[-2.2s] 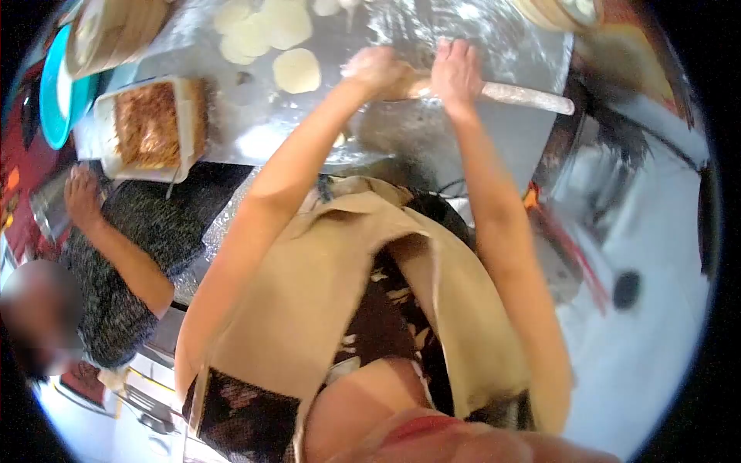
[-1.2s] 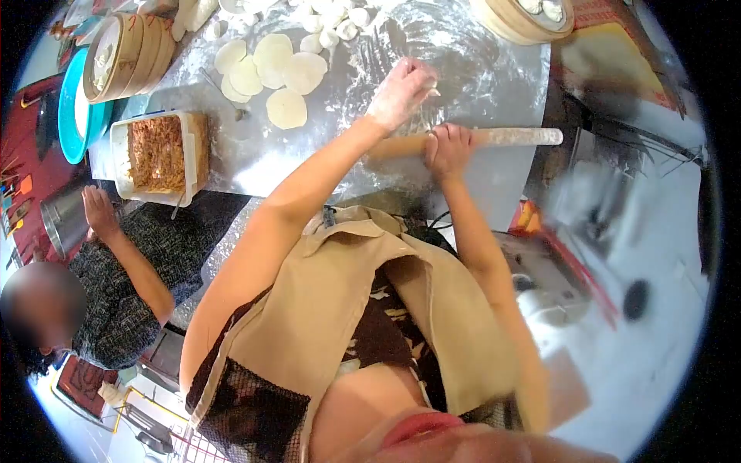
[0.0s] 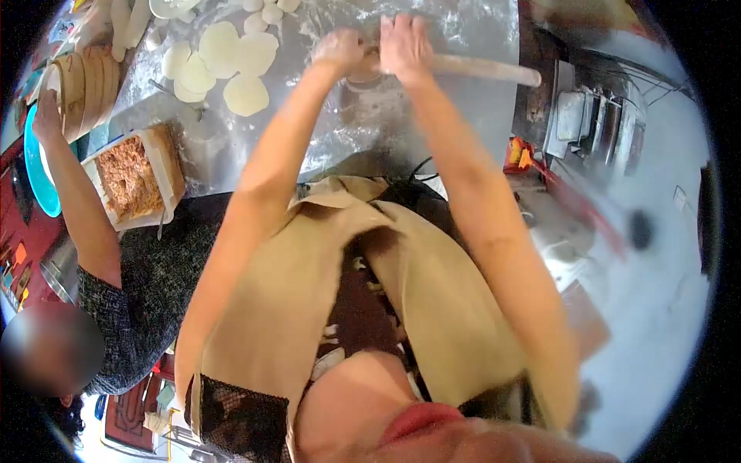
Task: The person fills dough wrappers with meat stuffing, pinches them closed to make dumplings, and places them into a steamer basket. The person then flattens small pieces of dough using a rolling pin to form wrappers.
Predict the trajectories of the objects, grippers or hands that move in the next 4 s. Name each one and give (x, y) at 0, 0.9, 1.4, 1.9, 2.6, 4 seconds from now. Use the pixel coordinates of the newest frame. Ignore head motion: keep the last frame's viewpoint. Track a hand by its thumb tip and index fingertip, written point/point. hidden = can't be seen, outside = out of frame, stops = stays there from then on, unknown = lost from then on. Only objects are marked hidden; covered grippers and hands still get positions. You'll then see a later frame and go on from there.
long wooden rolling pin: (442, 65) (438, 89) (419, 51) (411, 79) (424, 78) (445, 86)
piece of wrapper dough: (364, 69) (340, 94) (341, 83) (319, 86) (243, 93) (243, 93)
left hand: (367, 52)/(359, 51) (325, 78)/(318, 76) (324, 65)/(319, 62) (298, 70)/(294, 67) (273, 26)/(256, 8) (361, 83)/(351, 80)
right hand: (380, 41)/(393, 41) (367, 70)/(380, 67) (350, 51)/(359, 40) (356, 84)/(366, 77) (386, 81)/(395, 74) (386, 68)/(396, 63)

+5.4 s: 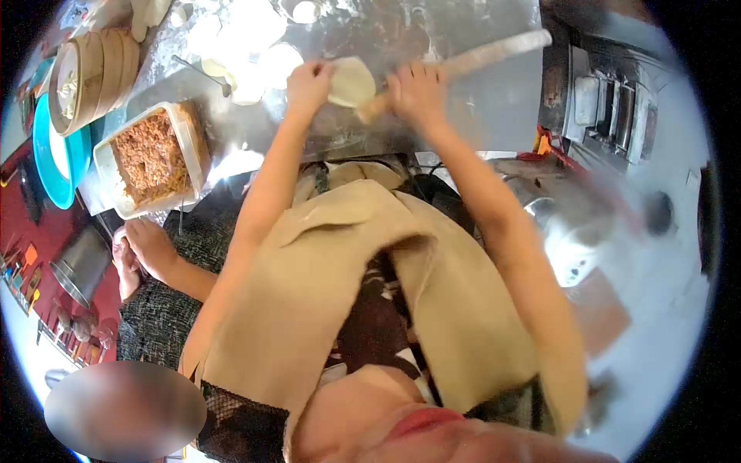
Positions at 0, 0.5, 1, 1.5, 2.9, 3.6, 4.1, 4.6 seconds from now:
long wooden rolling pin: (452, 67) (473, 87) (509, 66) (496, 89) (455, 78) (476, 73) (497, 76) (470, 52)
piece of wrapper dough: (350, 82) (293, 67) (281, 69) (281, 69) (281, 69) hidden hidden hidden
piece of wrapper dough: (304, 12) (304, 12) (365, 42) (418, 77) (358, 74) (312, 70) (274, 71) (274, 71)
left hand: (343, 65)/(338, 66) (296, 46)/(287, 34) (442, 51)/(434, 44) (415, 65)/(407, 62) (351, 63)/(344, 63) (313, 1)/outside outside (355, 31)/(340, 9)
right hand: (383, 66)/(393, 59) (441, 90)/(449, 83) (453, 41)/(459, 43) (450, 72)/(456, 66) (405, 69)/(410, 62) (447, 60)/(454, 61) (449, 64)/(454, 63) (440, 34)/(450, 45)

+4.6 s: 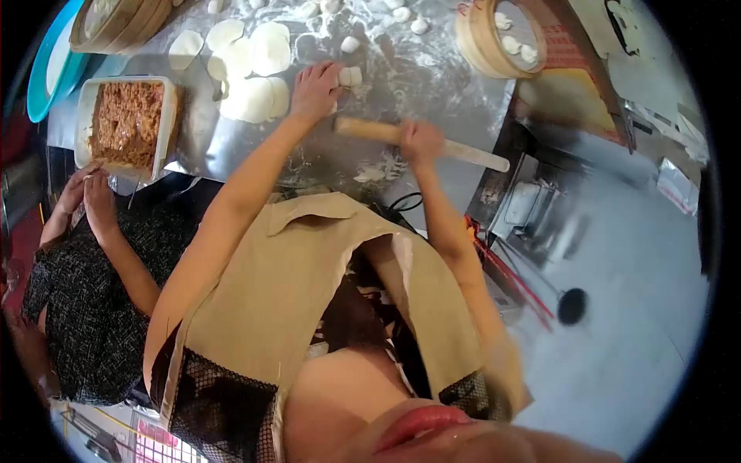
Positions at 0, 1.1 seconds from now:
long wooden rolling pin: (425, 141) (456, 94)
right hand: (408, 119)/(412, 130) (382, 75)/(383, 68)

